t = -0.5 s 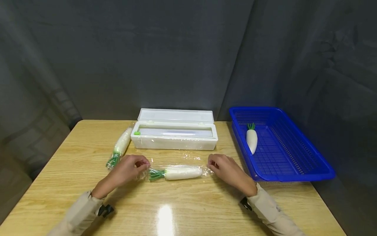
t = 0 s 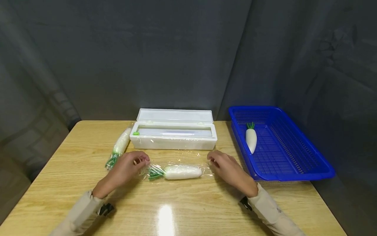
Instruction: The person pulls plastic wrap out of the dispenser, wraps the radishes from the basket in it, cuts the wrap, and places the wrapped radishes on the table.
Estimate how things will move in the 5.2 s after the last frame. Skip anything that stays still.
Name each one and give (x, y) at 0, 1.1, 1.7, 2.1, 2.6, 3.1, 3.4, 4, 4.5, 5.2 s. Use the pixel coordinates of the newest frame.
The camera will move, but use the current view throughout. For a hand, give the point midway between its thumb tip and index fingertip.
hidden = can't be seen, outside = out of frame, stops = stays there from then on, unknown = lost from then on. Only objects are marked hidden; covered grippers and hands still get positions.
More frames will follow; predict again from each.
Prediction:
white radish with green leaves: (177, 172) (177, 172) (177, 171) (178, 169) (177, 167) (176, 168) (175, 168) (176, 165) (177, 164) (177, 161)
clear plastic wrap sheet: (177, 165) (176, 162) (176, 161) (177, 160) (176, 159) (175, 160) (175, 160) (176, 158) stops
left hand: (149, 164) (171, 185) (166, 171) (163, 168) (164, 167) (163, 168) (163, 165) (169, 166) (173, 166) (172, 161)
right hand: (212, 164) (195, 176) (195, 171) (202, 169) (202, 166) (188, 167) (187, 167) (188, 166) (186, 165) (186, 162)

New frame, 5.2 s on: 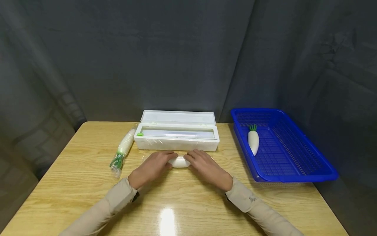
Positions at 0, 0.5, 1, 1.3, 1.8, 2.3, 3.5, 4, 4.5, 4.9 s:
clear plastic wrap sheet: (179, 156) (179, 154) (180, 153) (181, 153) (180, 153) (179, 153) (170, 153) stops
left hand: (175, 162) (177, 161) (178, 159) (178, 159) (178, 156) (147, 132) (143, 132) stops
right hand: (188, 162) (189, 162) (190, 160) (193, 160) (193, 158) (193, 158) (180, 152) (161, 139) (146, 133) (141, 136)

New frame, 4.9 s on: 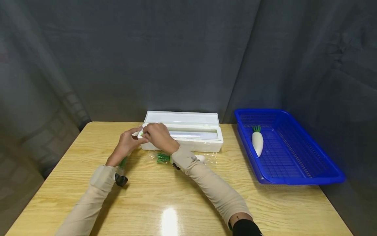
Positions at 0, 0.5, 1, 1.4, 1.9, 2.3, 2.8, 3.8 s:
green slide cutter: (143, 135) (144, 135) (147, 135) (154, 136) (164, 136) (175, 136) (185, 137) (195, 137)
right hand: (144, 136) (148, 138) (152, 137) (156, 138) (166, 138) (176, 139) (188, 139) (197, 140)

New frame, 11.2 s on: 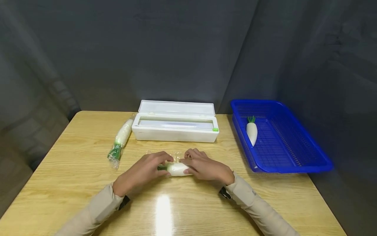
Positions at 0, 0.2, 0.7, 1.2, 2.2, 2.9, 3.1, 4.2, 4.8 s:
white radish with green leaves: (179, 169) (179, 169) (178, 168) (179, 165) (179, 160) (181, 156) (181, 154) (181, 152) (181, 151)
clear plastic wrap sheet: (178, 163) (178, 163) (178, 162) (179, 162) (179, 159) (181, 156) (181, 154) (181, 152) (181, 151)
left hand: (173, 170) (173, 172) (173, 170) (174, 166) (173, 160) (177, 158) (177, 157) (177, 152) (178, 151)
right hand: (183, 168) (183, 168) (187, 169) (188, 166) (190, 163) (192, 156) (191, 155) (205, 156) (210, 155)

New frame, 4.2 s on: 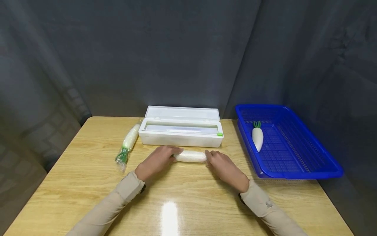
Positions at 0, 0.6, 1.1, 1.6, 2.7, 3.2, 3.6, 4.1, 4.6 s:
left hand: (181, 156) (182, 155) (164, 156) (164, 159) (164, 156) (166, 154) (168, 153) (191, 160) (193, 160)
right hand: (210, 160) (215, 159) (215, 163) (204, 157) (204, 158) (203, 160) (202, 159) (202, 158) (203, 154)

